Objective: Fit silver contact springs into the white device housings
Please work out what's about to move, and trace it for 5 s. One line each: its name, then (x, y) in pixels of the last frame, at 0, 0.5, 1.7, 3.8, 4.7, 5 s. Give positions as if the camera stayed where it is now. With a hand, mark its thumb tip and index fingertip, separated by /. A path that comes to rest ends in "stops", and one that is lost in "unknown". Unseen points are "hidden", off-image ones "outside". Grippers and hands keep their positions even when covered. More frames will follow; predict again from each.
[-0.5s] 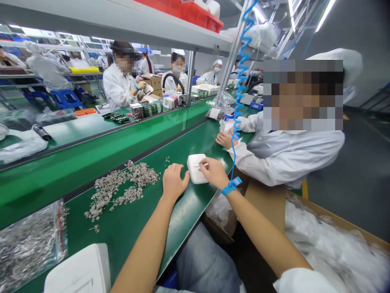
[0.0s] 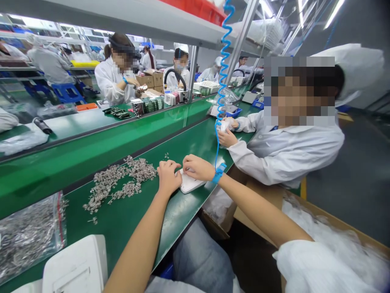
white device housing: (190, 181) (193, 181) (192, 181) (101, 264) stops
white device housing: (75, 268) (75, 268) (75, 268) (93, 273) outside outside
left hand: (178, 172)/(182, 169) (178, 172)/(180, 174) (183, 174)/(181, 175) (127, 254)/(113, 250) unknown

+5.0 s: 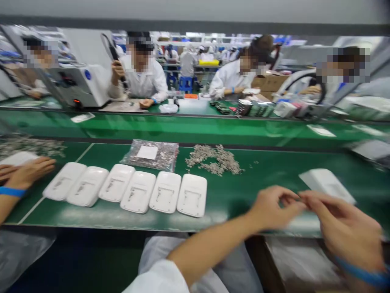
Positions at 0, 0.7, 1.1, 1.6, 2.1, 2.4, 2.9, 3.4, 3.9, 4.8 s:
white device housing: (326, 186) (289, 190) (281, 194) (285, 198) (277, 197) (277, 197) (279, 196) (280, 197) (269, 209) (239, 206)
left hand: (304, 207)/(297, 200) (273, 191)/(263, 183) (270, 191)/(263, 183) (270, 191)/(263, 184) (268, 187)/(267, 186) (268, 187)/(266, 187) (268, 187)/(266, 187) (269, 187)/(267, 188) (250, 207)/(247, 204) (228, 209)/(228, 216)
right hand: (308, 198)/(298, 193) (294, 175)/(292, 175) (278, 180)/(277, 184) (269, 185)/(273, 185) (282, 194)/(272, 191) (281, 193)/(271, 191) (281, 193)/(272, 191) (281, 194)/(272, 192) (306, 178)/(302, 181) (235, 199)/(228, 197)

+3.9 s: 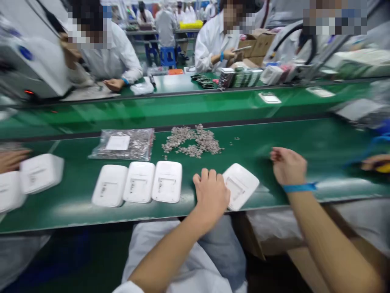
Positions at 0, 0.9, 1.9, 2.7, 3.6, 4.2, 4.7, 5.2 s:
white device housing: (239, 186) (210, 188) (212, 189) (212, 187) (193, 190) (191, 194) stops
left hand: (223, 186)/(221, 183) (201, 191)/(200, 199) (200, 189)/(202, 200) (202, 190)/(202, 199) (150, 199)/(141, 193) (156, 192)/(146, 186) (155, 189)/(149, 188) (155, 190)/(148, 189)
right hand: (278, 150)/(275, 152) (207, 182)/(201, 180) (206, 185)/(201, 183) (207, 188)/(200, 180) (196, 192)/(191, 192) (159, 179)/(153, 174) (157, 179)/(156, 176) (156, 177)/(154, 172)

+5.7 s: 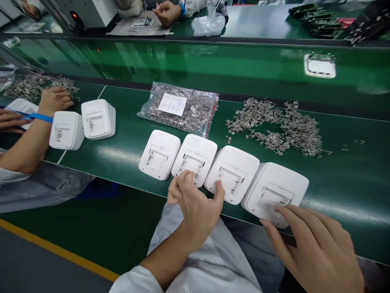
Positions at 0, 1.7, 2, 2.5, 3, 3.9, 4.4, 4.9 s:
white device housing: (232, 173) (186, 159) stops
white device housing: (275, 194) (221, 164) stops
white device housing: hidden outside outside (388, 206) (378, 207) (370, 201) stops
left hand: (212, 182)/(196, 172) outside/(388, 199) outside/(377, 184) (369, 180)/(372, 179) (364, 174)/(357, 177) (360, 180)/(356, 179) (362, 181)/(355, 178) (370, 184)/(357, 180)
right hand: (265, 221)/(273, 209) outside outside/(389, 157) outside (379, 186)/(375, 187) outside/(371, 191) stops

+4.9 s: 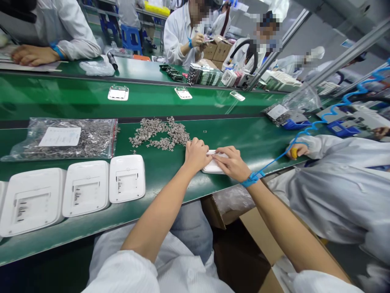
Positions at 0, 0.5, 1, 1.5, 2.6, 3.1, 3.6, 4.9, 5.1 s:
white device housing: (127, 177) (127, 177) (127, 177) (127, 177) (127, 177) (118, 178) (81, 177) hidden hidden
white device housing: (214, 163) (213, 162) (214, 163) (216, 163) (184, 188) (152, 185) (127, 175) (132, 162) (132, 162)
left hand: (210, 154)/(207, 154) (208, 154)/(206, 154) (209, 154)/(206, 154) (209, 154)/(207, 154) (171, 189)/(165, 190) (138, 191)/(122, 189) (156, 159)/(147, 156) (203, 123)/(202, 117) (204, 122)/(203, 117)
right hand: (216, 159)/(211, 159) (216, 160)/(211, 159) (217, 159)/(211, 158) (215, 153)/(211, 150) (218, 138)/(213, 138) (203, 127)/(200, 128) (207, 120)/(205, 123) (204, 118)/(204, 118) (207, 116)/(205, 116)

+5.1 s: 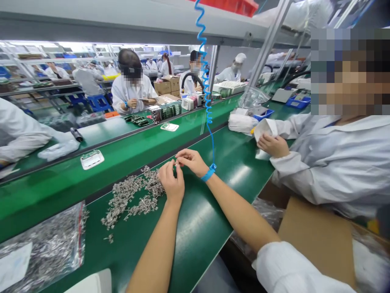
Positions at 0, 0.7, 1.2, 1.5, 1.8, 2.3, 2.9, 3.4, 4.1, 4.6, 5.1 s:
left hand: (177, 166)/(174, 160) (185, 168)/(180, 163) (207, 188)/(204, 189) (197, 180)/(197, 187) (162, 174)/(163, 172) (155, 176)/(157, 172) (172, 169)/(174, 168) (171, 167)/(174, 169) (170, 167)/(172, 170) (170, 167)/(174, 170) (171, 167)/(175, 171)
right hand: (177, 159)/(176, 158) (179, 160)/(179, 159) (180, 172)/(180, 172) (173, 173)/(170, 174) (171, 174)/(167, 174) (174, 183)/(173, 180) (174, 167)/(174, 167) (174, 166)/(173, 164) (174, 165)/(175, 165) (175, 164)/(176, 164) (177, 167)/(178, 167)

